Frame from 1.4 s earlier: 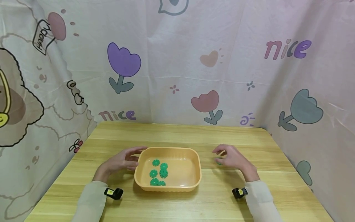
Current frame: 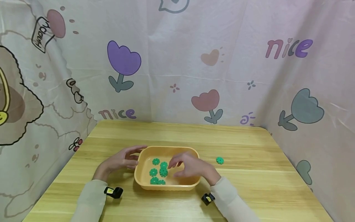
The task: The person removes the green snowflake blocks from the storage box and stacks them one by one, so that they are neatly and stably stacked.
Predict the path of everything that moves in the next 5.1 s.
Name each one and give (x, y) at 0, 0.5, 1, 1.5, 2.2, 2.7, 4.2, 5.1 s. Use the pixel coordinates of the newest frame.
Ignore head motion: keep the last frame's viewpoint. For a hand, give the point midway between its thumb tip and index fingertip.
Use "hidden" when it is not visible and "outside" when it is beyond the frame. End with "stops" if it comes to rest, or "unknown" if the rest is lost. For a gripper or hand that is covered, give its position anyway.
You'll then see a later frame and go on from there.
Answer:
green snowflake block: (154, 181) (154, 181) (156, 181) (162, 180) (168, 176) (170, 175) (173, 174) (179, 164)
right hand: (167, 175) (157, 184) (155, 187) (158, 184) (164, 179) (167, 179) (169, 178) (176, 167)

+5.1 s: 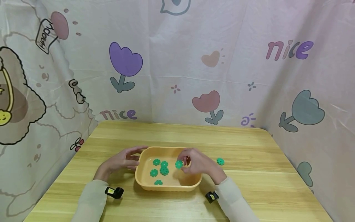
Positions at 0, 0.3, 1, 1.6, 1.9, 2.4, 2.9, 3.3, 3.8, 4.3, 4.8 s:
green snowflake block: (179, 164) (184, 161) (206, 156) (214, 156) (216, 157) (220, 159) stops
right hand: (176, 167) (181, 165) (203, 159) (212, 159) (214, 160) (218, 162) (219, 163) (218, 163) (218, 163) (216, 159) (192, 159)

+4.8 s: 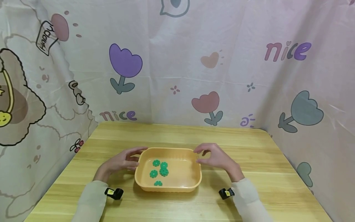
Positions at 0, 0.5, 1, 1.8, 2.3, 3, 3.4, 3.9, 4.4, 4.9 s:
green snowflake block: (158, 184) (158, 184) (158, 184) (160, 181) (163, 177) (179, 163) (189, 158) (203, 154) (215, 155) (220, 158)
right hand: (192, 159) (163, 170) (153, 183) (155, 185) (160, 180) (177, 166) (186, 161) (201, 157) (212, 158) (218, 161)

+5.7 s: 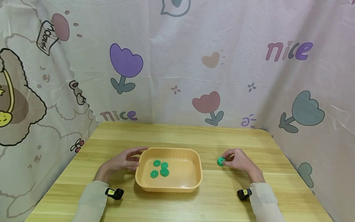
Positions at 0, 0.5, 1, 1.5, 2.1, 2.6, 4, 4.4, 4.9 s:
right hand: (220, 163) (220, 163) (219, 164) (219, 164) (219, 163) (212, 158) (171, 162) (165, 166) (159, 171)

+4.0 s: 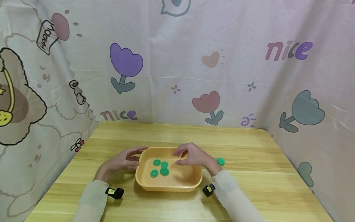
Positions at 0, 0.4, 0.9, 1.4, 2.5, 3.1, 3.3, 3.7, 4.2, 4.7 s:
green snowflake block: (164, 171) (164, 171) (164, 171) (164, 171) (164, 172) (165, 171) (166, 170) (170, 165) (179, 161) (191, 156)
right hand: (171, 161) (165, 166) (159, 170) (159, 173) (160, 175) (161, 176) (162, 174) (167, 167) (176, 163) (189, 159)

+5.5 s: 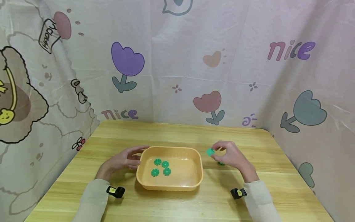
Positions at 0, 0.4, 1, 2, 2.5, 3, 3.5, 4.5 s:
green snowflake block: (211, 152) (216, 153) (220, 156) (222, 160) stops
right hand: (208, 155) (213, 156) (218, 159) (221, 162) stops

